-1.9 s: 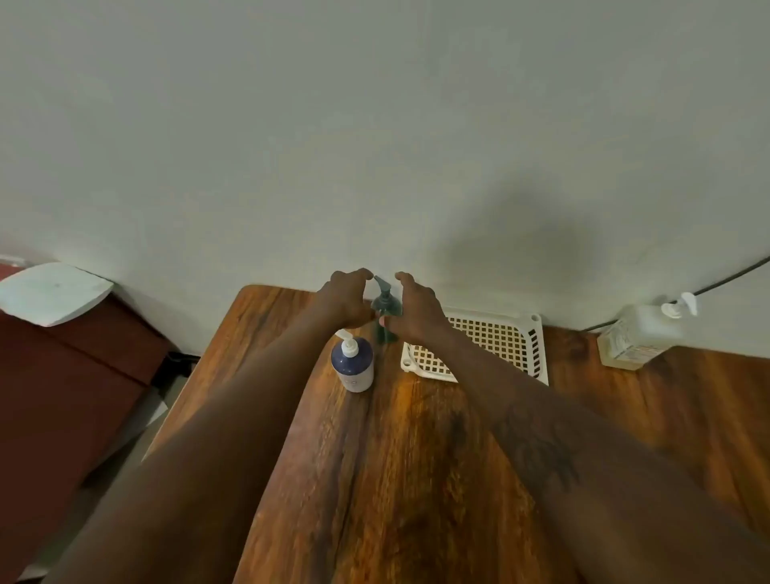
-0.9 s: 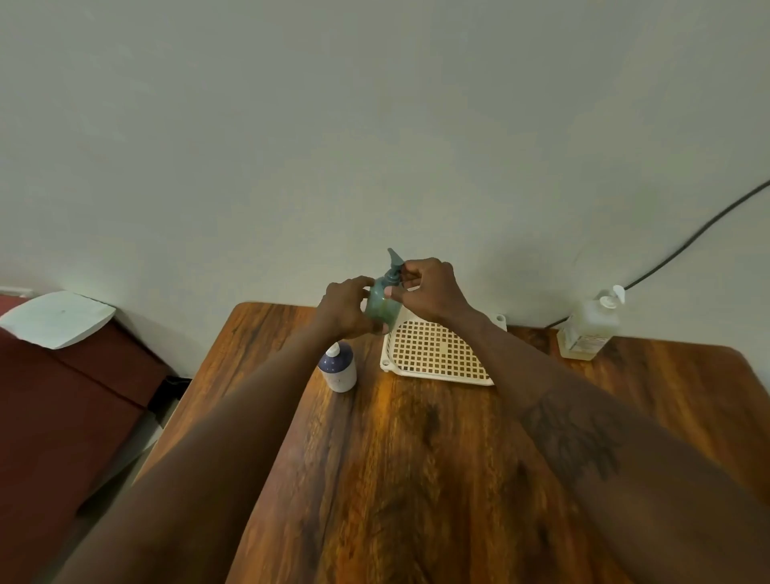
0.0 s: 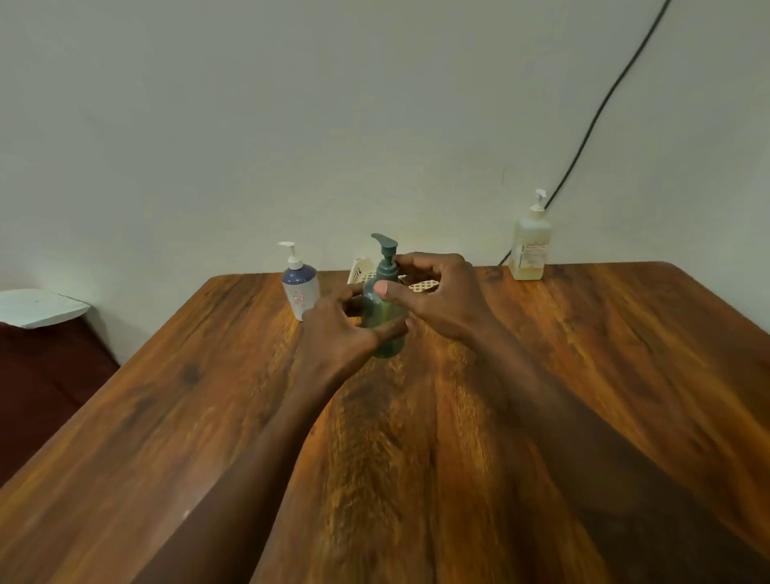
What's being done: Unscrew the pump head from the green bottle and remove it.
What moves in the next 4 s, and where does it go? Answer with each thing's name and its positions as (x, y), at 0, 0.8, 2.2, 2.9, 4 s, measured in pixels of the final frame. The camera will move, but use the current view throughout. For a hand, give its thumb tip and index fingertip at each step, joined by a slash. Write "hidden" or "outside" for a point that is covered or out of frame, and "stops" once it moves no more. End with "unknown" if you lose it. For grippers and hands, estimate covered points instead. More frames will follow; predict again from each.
green translucent bottle: (384, 318) (386, 480) (389, 441) (372, 439) (353, 462)
green pump head with tube: (387, 255) (389, 386) (391, 393) (415, 358) (408, 491)
left hand: (408, 321)/(370, 288) (413, 463)/(379, 418) (410, 440)/(381, 397) (391, 446)/(359, 393) (400, 432)/(348, 364)
right hand: (382, 289)/(390, 261) (376, 408)/(378, 360) (368, 405)/(395, 368) (419, 356)/(417, 320) (429, 467)/(395, 455)

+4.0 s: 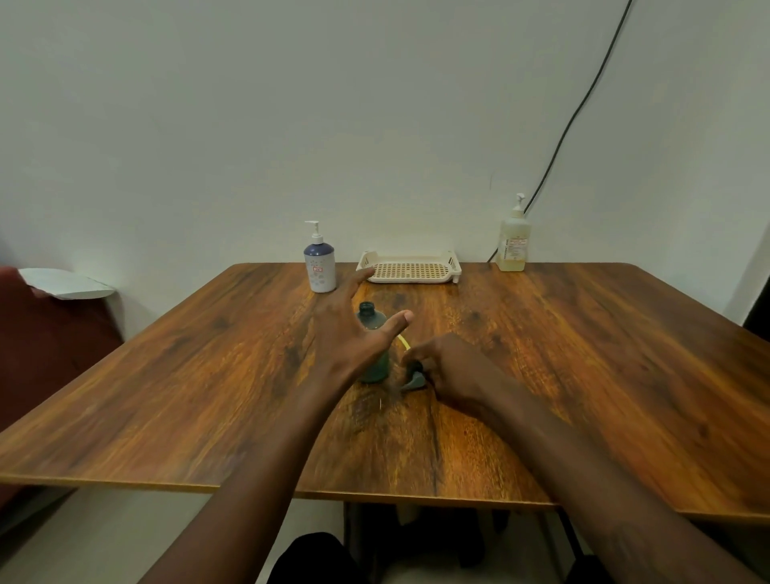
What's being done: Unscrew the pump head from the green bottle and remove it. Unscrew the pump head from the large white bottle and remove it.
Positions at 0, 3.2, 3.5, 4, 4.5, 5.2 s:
large white labelled bottle: (514, 243) (518, 300) (505, 313) (497, 330) (489, 336) (485, 335)
white pump head with tube: (519, 206) (518, 218) (505, 238) (506, 260) (500, 270) (488, 267)
left hand: (412, 309)/(373, 266) (530, 272)/(514, 279) (520, 292)/(500, 281) (509, 317)/(495, 299) (505, 320)/(484, 311) (492, 325)/(483, 311)

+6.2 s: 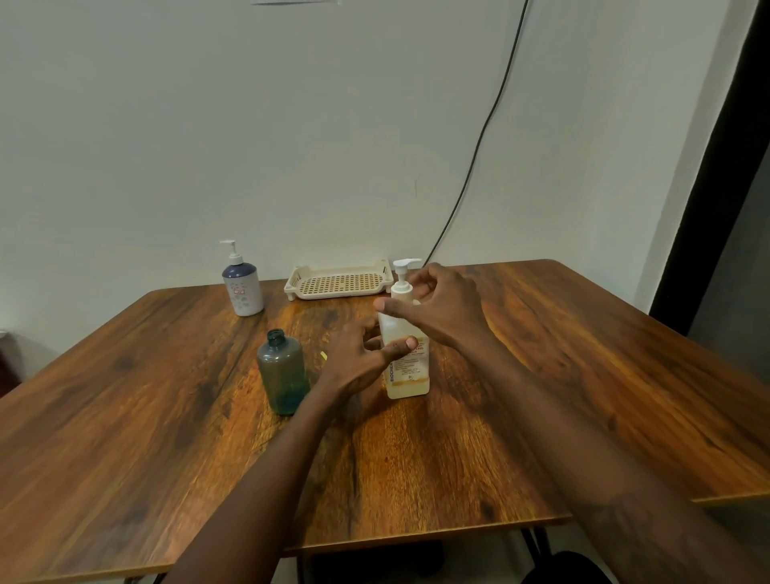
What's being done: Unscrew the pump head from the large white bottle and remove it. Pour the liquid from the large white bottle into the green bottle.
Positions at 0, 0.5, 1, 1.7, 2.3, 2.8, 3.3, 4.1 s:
green translucent bottle: (283, 374) (283, 374) (283, 374) (283, 374) (283, 374) (281, 374) (278, 374) (310, 329)
large white labelled bottle: (405, 348) (404, 348) (404, 347) (404, 348) (404, 348) (402, 348) (401, 350) (384, 303)
white pump head with tube: (402, 281) (403, 260) (429, 206) (450, 320) (438, 380) stops
left hand: (409, 338)/(401, 325) (407, 337)/(396, 316) (408, 339)/(394, 316) (409, 346)/(382, 314) (402, 356)/(373, 319) (331, 331)/(299, 299) (308, 366)/(271, 328) (340, 318)/(296, 289)
right hand: (382, 299)/(407, 285) (399, 277)/(399, 256) (431, 217)/(428, 191) (457, 329)/(442, 307) (463, 355)/(447, 344) (399, 344)/(415, 298) (382, 345)/(402, 304) (352, 307)/(382, 257)

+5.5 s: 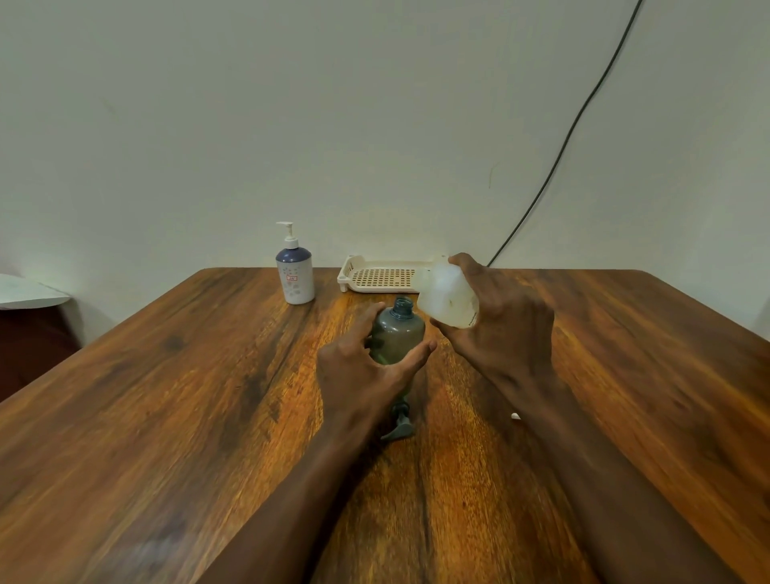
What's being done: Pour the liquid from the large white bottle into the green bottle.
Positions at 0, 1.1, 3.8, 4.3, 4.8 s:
green translucent bottle: (397, 342) (406, 349) hidden (412, 352) (412, 352)
large white labelled bottle: (463, 305) (479, 306) hidden hidden (494, 299)
right hand: (433, 313)/(464, 258) (452, 324)/(467, 259) unknown

